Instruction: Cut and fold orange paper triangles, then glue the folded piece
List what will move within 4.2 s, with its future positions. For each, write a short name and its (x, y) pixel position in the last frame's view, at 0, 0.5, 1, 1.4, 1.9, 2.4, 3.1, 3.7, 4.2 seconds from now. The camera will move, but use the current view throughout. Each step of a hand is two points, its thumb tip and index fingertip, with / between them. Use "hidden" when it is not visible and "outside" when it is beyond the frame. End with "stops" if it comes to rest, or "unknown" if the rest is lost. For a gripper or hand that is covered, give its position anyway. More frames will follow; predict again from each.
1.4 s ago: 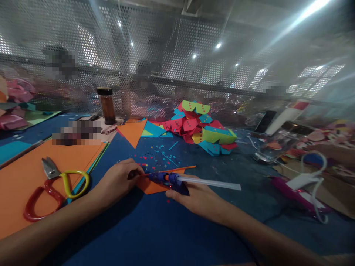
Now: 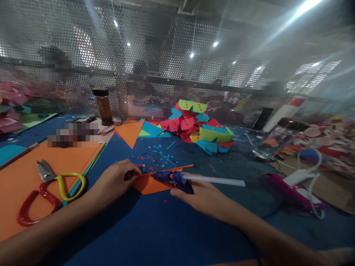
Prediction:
blue hot glue gun: (176, 178) (179, 177) (181, 177) (183, 176) (185, 175) (186, 174) (188, 173) (222, 173) (215, 175)
right hand: (171, 190)/(170, 182) (173, 189)/(172, 181) (177, 189)/(175, 181) (179, 187)/(177, 180) (183, 187)/(178, 178) (186, 186)/(179, 176) (188, 187)/(178, 178) (213, 175)/(216, 174) (223, 179)/(223, 169)

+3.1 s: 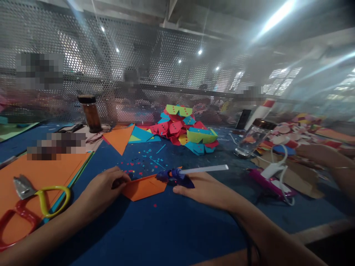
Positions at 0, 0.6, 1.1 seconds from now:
blue hot glue gun: (175, 175) (207, 171) (201, 174)
right hand: (175, 188)/(167, 180) (198, 174)/(202, 174) (208, 178)/(207, 168)

